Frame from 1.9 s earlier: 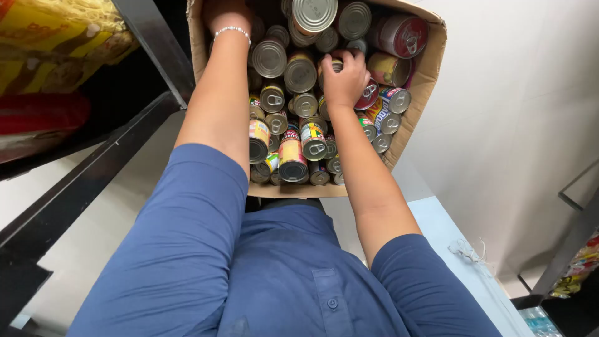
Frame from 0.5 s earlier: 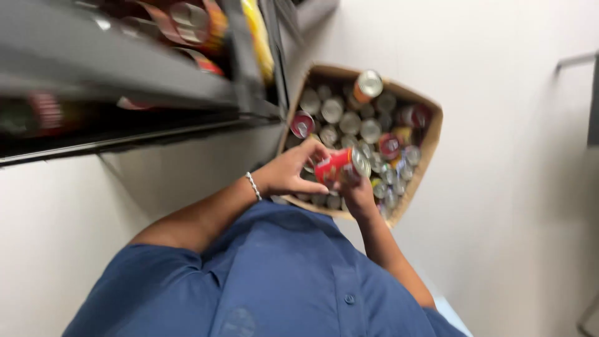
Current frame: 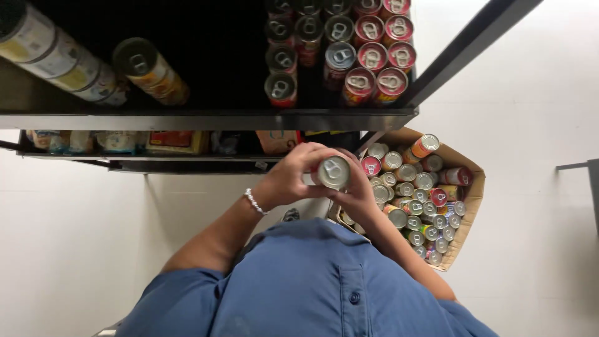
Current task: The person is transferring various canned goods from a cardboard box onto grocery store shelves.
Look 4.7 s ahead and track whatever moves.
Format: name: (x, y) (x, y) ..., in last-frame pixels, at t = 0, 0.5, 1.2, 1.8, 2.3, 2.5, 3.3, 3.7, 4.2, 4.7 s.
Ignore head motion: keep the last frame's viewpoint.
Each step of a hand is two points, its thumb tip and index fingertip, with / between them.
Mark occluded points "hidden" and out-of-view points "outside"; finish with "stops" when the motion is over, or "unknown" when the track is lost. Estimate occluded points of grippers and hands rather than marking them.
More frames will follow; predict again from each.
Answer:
small red can: (328, 173) (248, 43) hidden hidden hidden hidden hidden hidden hidden hidden
orange-labelled can: (424, 146) (424, 146) (424, 146) (424, 146) (424, 146) (424, 146) (458, 156) (481, 148) stops
yellow and pink can: (432, 163) (432, 163) (432, 163) (432, 163) (432, 163) (455, 142) (476, 159) stops
left hand: (333, 195)/(339, 155) (261, 61)/(238, 25) (348, 162)/(362, 152) (388, 191)/(397, 170) (406, 169)/(406, 154) (423, 142)/(427, 120) (451, 168)/(470, 151) (418, 143)/(405, 137) (427, 145)/(402, 128) (423, 147)/(399, 126)
right hand: (323, 192)/(331, 152) (290, 104)/(307, 77) (356, 170)/(359, 151) (457, 225)/(451, 213) (437, 197)/(435, 195) (426, 159)/(439, 148) (460, 172)/(478, 164) (468, 179)/(472, 166) (465, 171)/(469, 168) (464, 170)/(468, 166)

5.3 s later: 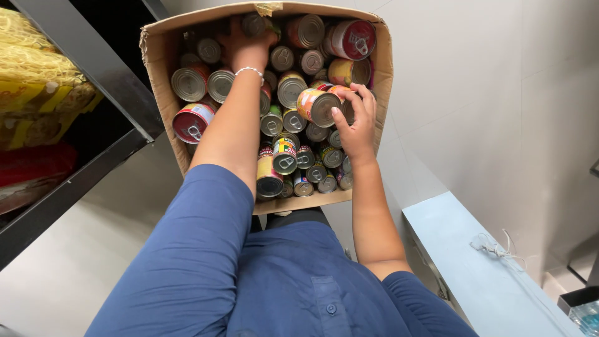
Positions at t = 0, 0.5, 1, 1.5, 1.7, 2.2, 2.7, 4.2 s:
yellow and pink can: (343, 101) (341, 105) (362, 99) stops
green can with gold lid: hidden (268, 61) (276, 103) (351, 127) (355, 131) (342, 145) stops
green can with silver lid: (253, 25) (257, 51) (282, 156) (352, 164) (348, 170) (325, 177) stops
left hand: (274, 38)/(232, 8) (262, 66)/(238, 38) (288, 179)/(280, 139) (339, 178)/(362, 153) (344, 161)/(361, 147) (256, 79)/(241, 73) (251, 56)/(249, 49) (262, 70)/(272, 48)
right hand: (333, 110)/(341, 95) (330, 113)/(338, 95) (336, 130)/(330, 110) (379, 137)/(373, 130) (367, 141)/(365, 133) (329, 135)/(325, 133) (286, 127)/(284, 95) (313, 110)/(317, 104)

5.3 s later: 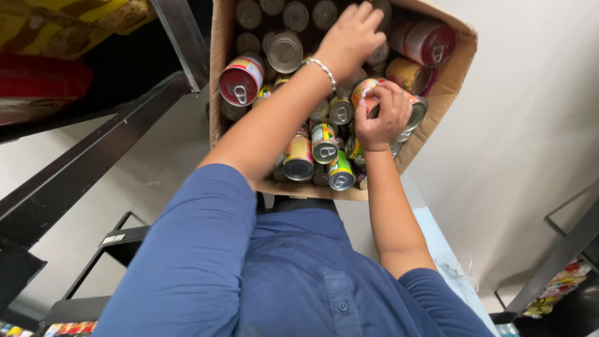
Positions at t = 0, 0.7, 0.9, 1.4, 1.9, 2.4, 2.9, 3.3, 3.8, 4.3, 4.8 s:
orange-labelled can: (369, 96) (374, 96) (372, 101) (316, 32) (314, 13) (336, 22) stops
orange can with plain lid: (373, 47) (375, 27) stops
large can with red lid: (241, 80) (241, 80) (241, 80) (252, 71) (259, 34) (264, 3) (252, 23) (253, 45) stops
can with plain ridged lid: (285, 52) (285, 52) (285, 52) (285, 52) (285, 52) (285, 52) (285, 52) (293, 57) (295, 18) (309, 30) (309, 30)
peach-coloured can: (354, 77) (354, 77) (354, 77) (354, 77) (354, 77) (354, 77) (354, 77) (354, 77) (369, 75) (415, 54) (424, 36)
yellow and pink can: (315, 73) (315, 73) (315, 73) (315, 73) (315, 73) (315, 73) (315, 73) (315, 73) (315, 73) (323, 85) (318, 76)
left hand: (368, 47)/(372, 40) (265, 34)/(266, 36) (256, 33)/(258, 31) (252, 80)/(261, 53) unknown
right hand: (363, 99)/(371, 94) (366, 103)/(375, 96) (366, 108)/(377, 92) (321, 55)/(323, 19) (318, 37)/(312, 3) (338, 78)/(338, 63) (355, 138)/(355, 131) (348, 110)/(368, 83) (358, 87)/(380, 59) (397, 68)/(430, 30) (364, 88)/(369, 78)

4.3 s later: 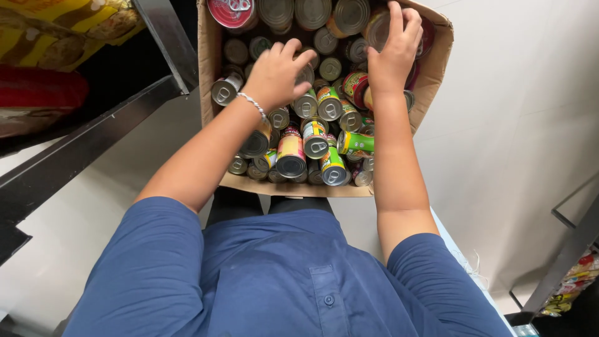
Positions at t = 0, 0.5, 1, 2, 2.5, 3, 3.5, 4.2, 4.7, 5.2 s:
peach-coloured can: (382, 30) (387, 10) stops
yellow and pink can: (301, 73) (295, 64) (287, 73) (257, 86) (253, 93) stops
left hand: (302, 81)/(308, 53) (297, 87)/(301, 60) (287, 97)/(292, 73) (267, 106)/(261, 86) (265, 112)/(255, 89) (263, 115)/(251, 92) (259, 116)/(245, 92) stops
right hand: (368, 47)/(392, 6) (341, 71)/(343, 61) (341, 62)/(349, 42) (348, 49)/(364, 33) (309, 36)/(297, 29) (308, 51)/(285, 25) (299, 39)/(307, 27) (278, 34)/(258, 31) unknown

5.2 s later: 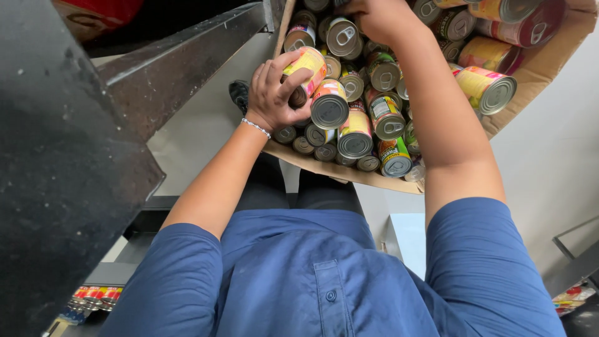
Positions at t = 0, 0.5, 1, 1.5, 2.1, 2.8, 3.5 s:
yellow and pink can: (486, 90) (486, 90) (486, 90) (486, 90) (484, 108) (459, 75) (459, 75)
yellow and pink can: (302, 75) (321, 43) (343, 22) (339, 21) (340, 21) (340, 21) hidden
green Fresca can: hidden (369, 29) (468, 87) (405, 53) (398, 47) stops
orange and yellow can: (329, 104) (329, 104) (329, 104) (329, 104) (329, 104) (320, 132) (355, 4)
left hand: (314, 100)/(308, 71) (332, 74)/(327, 33) (349, 38)/(374, 26) (366, 67)/(385, 45) (368, 118)/(404, 103) (308, 159)/(332, 125) (358, 13)/outside
right hand: (365, 17)/(338, 1) (365, 60)/(379, 13) (487, 110)/(510, 68) (399, 79)/(433, 45) (450, 120)/(510, 97) (423, 112)/(458, 95) (426, 125)/(486, 102)

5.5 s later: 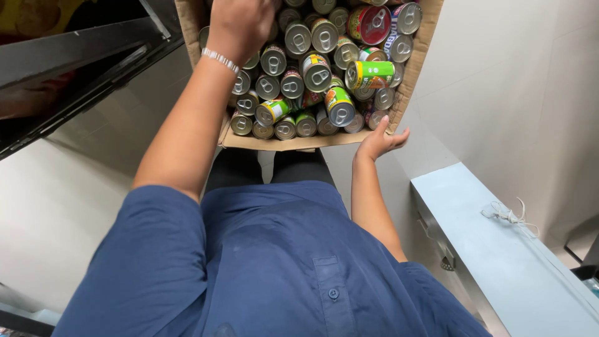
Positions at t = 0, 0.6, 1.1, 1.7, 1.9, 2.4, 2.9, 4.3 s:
green Young's Town can: hidden hidden (254, 15) (297, 126) (302, 131) (295, 149) (49, 312) outside
green Young's Town can: (298, 37) (298, 37) (298, 37) (298, 37) (277, 45) (200, 153) (9, 317) outside
left hand: (265, 16)/(264, 5) (273, 88)/(270, 38) (266, 14)/(247, 6) (274, 82)/(272, 48) (293, 67)/(280, 22) (183, 170)/(179, 131) outside outside
right hand: (387, 117)/(411, 126) (276, 119)/(274, 101) (273, 130)/(266, 110) (291, 124)/(283, 111) (315, 112)/(290, 116) (313, 138)/(278, 136) outside/(46, 288) outside

